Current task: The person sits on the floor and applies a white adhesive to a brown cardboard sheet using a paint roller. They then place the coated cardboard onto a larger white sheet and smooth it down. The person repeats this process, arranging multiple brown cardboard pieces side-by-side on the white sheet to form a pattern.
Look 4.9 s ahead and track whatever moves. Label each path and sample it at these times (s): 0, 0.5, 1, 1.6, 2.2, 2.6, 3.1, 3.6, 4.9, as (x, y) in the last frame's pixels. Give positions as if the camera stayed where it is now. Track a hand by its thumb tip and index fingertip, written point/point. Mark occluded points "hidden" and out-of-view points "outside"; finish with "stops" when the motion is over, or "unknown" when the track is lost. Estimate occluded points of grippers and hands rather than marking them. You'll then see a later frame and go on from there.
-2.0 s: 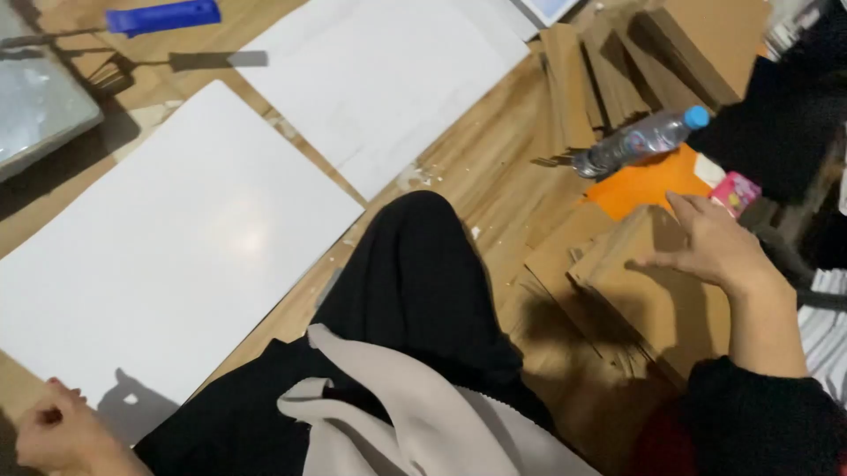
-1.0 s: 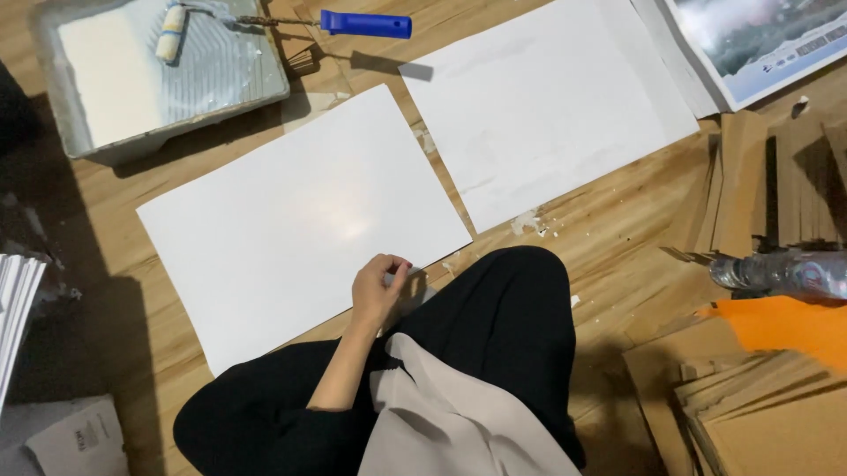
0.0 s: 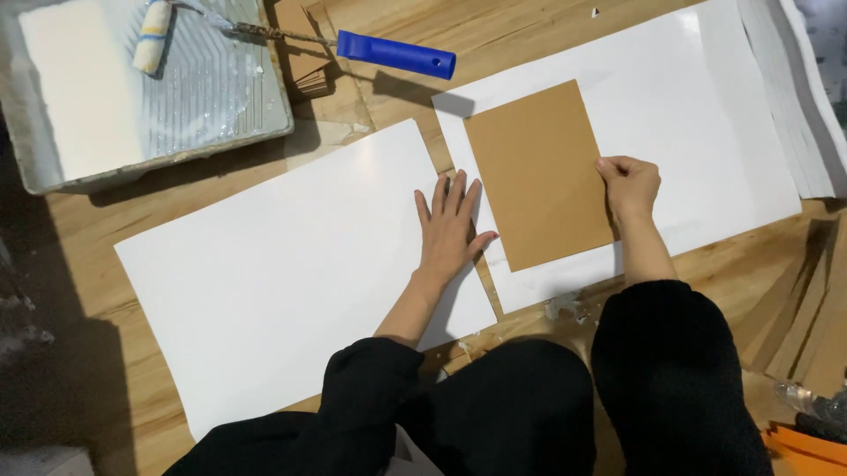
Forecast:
narrow brown cardboard strip: hidden hidden outside outside (607, 155) (604, 166) (609, 163) (605, 172) (605, 172)
narrow brown cardboard strip: hidden hidden hidden hidden outside outside outside outside (634, 150)
glue-smudged white paper sheet: (615, 152) (615, 152) (615, 152) (615, 152) (615, 152) (615, 152) (613, 170) stops
left hand: (497, 231)/(477, 183) (507, 245)/(486, 196) (523, 255)/(498, 206) (518, 275)/(503, 235) (486, 268)/(467, 229) (489, 269)/(469, 230) (510, 280)/(495, 234) (519, 293)/(510, 253) (506, 302)/(487, 264)
right hand: (597, 165)/(599, 162) (596, 173)/(598, 165) outside (830, 314)/outside (604, 197)/(636, 174) (617, 197)/(637, 179) (613, 197)/(634, 183) (820, 278)/outside (623, 186)/(649, 164)

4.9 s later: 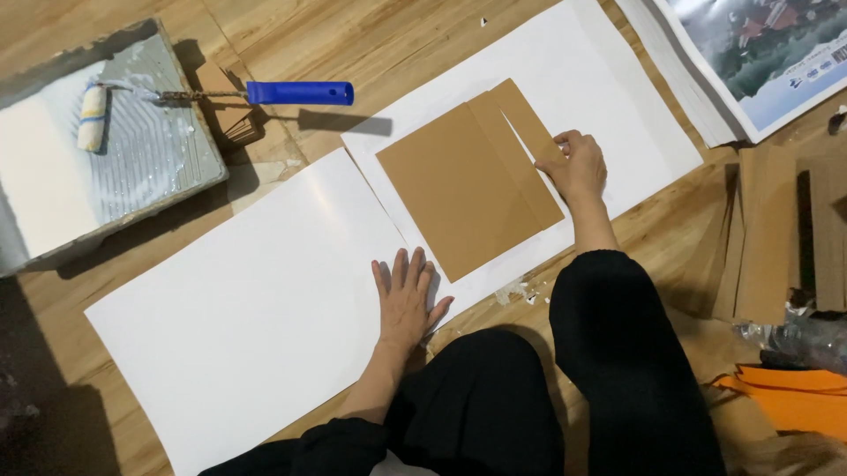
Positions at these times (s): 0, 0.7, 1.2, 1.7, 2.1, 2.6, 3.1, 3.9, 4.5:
narrow brown cardboard strip: (536, 135) (538, 148) (527, 159) stops
paint roller with blue handle: (216, 94) (216, 94) (216, 94) (191, 105) (120, 172) (195, 167) (179, 164) (280, 288) (516, 305)
left hand: (452, 297)/(430, 265) (452, 297)/(428, 266) (453, 296)/(433, 263) (331, 343)/(298, 320) (274, 385)/(239, 368) (265, 387)/(232, 371) (266, 386)/(235, 372) (287, 397)/(261, 381) (456, 312)/(454, 279)
right hand: (540, 169)/(559, 145) (558, 165)/(569, 151) (470, 130)/(472, 105) (292, 134)/(293, 106) (250, 153)/(184, 144) (333, 176)/(280, 147) (290, 210)/(248, 180) (421, 342)/(400, 280) (617, 408)/(593, 357)

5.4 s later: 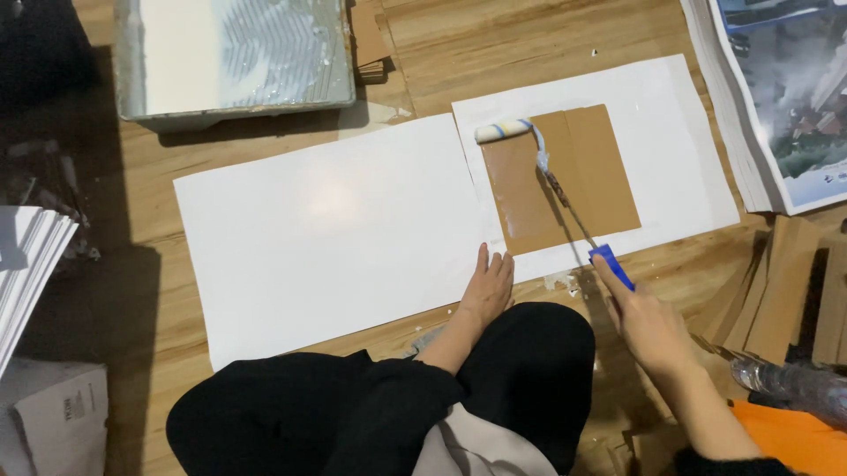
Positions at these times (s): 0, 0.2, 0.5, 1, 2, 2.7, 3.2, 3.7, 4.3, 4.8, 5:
paint roller with blue handle: (566, 205) (603, 291) (611, 299) (616, 330) (644, 313) (689, 265) (688, 235) (686, 196) (706, 304) (714, 314) (721, 320)
left hand: (515, 299)/(513, 258) (515, 300)/(512, 259) (509, 299)/(501, 274) (503, 295)/(501, 283) (510, 280)/(513, 267) (511, 275)/(511, 270) (510, 276)/(510, 269) (507, 273)/(509, 264) (505, 278)/(511, 263) (508, 278)/(510, 265) (511, 282)/(511, 264)
right hand: (606, 300)/(598, 259) (673, 421)/(649, 350) (694, 440)/(658, 360) (680, 462)/(668, 394) (703, 437)/(688, 377) (759, 374)/(747, 320) (761, 338)/(741, 283) (753, 287)/(733, 240) (803, 430)/(780, 374) (813, 447)/(790, 386) (819, 463)/(804, 401)

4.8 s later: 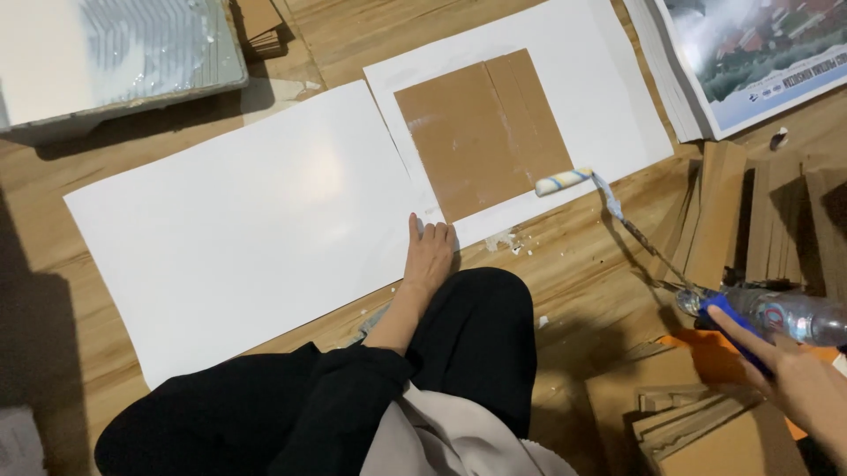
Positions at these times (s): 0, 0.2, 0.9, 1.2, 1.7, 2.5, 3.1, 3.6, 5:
paint roller with blue handle: (648, 246) (653, 250) (548, 137) (539, 133) (493, 149) (546, 259) (641, 237) (599, 108) (240, 9)
left hand: (446, 243)/(447, 229) (450, 246)/(447, 227) (443, 242)/(447, 230) (441, 243)/(446, 226) (442, 247)/(444, 226) (409, 256)/(420, 229) (438, 248)/(442, 220) (436, 243)/(439, 222) (306, 298)/(305, 273)
right hand: (743, 358)/(720, 304) (747, 372)/(732, 316) (605, 225)/(589, 181) (590, 225)/(580, 179) (541, 243)/(526, 203) (647, 393)/(607, 327) (730, 350)/(711, 294) (663, 188)/(640, 145) (320, 46)/(312, 16)

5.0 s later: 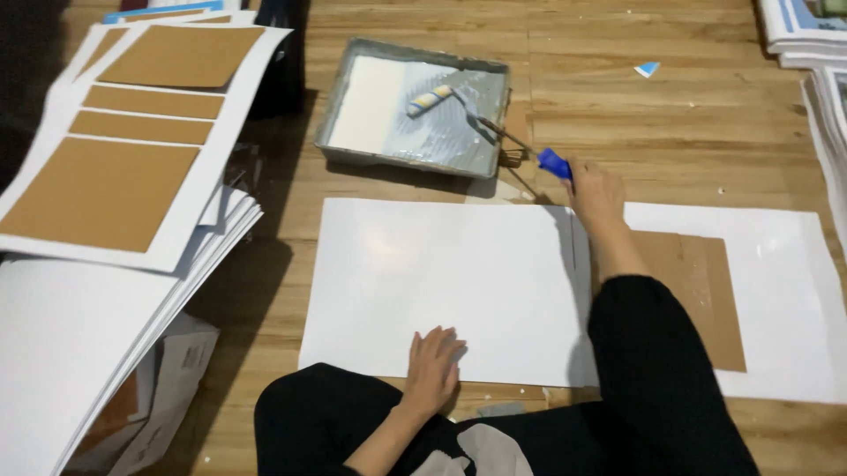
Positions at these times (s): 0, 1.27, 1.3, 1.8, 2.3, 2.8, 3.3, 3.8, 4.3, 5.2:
large brown cardboard rectangle: (666, 280) (685, 274) (688, 271) (515, 223) (493, 261) (456, 258) (374, 280) (363, 280) (361, 278) (356, 274)
paint roller with blue handle: (506, 135) (529, 135) stops
left hand: (456, 367)/(466, 346) (439, 363)/(440, 342) (431, 358)/(432, 337) (360, 370)/(345, 377) (393, 399)/(383, 387) (406, 404)/(398, 396) (287, 323)/(288, 319) (329, 311)/(327, 311) stops
right hand: (567, 185)/(571, 164) (647, 286)/(659, 273) (646, 285)/(657, 273) (569, 272)/(572, 270) (546, 288)/(549, 291) (506, 295)/(507, 296) (430, 303)/(428, 307) (421, 301)/(420, 305) (422, 301)/(424, 303) (416, 298)/(419, 299)

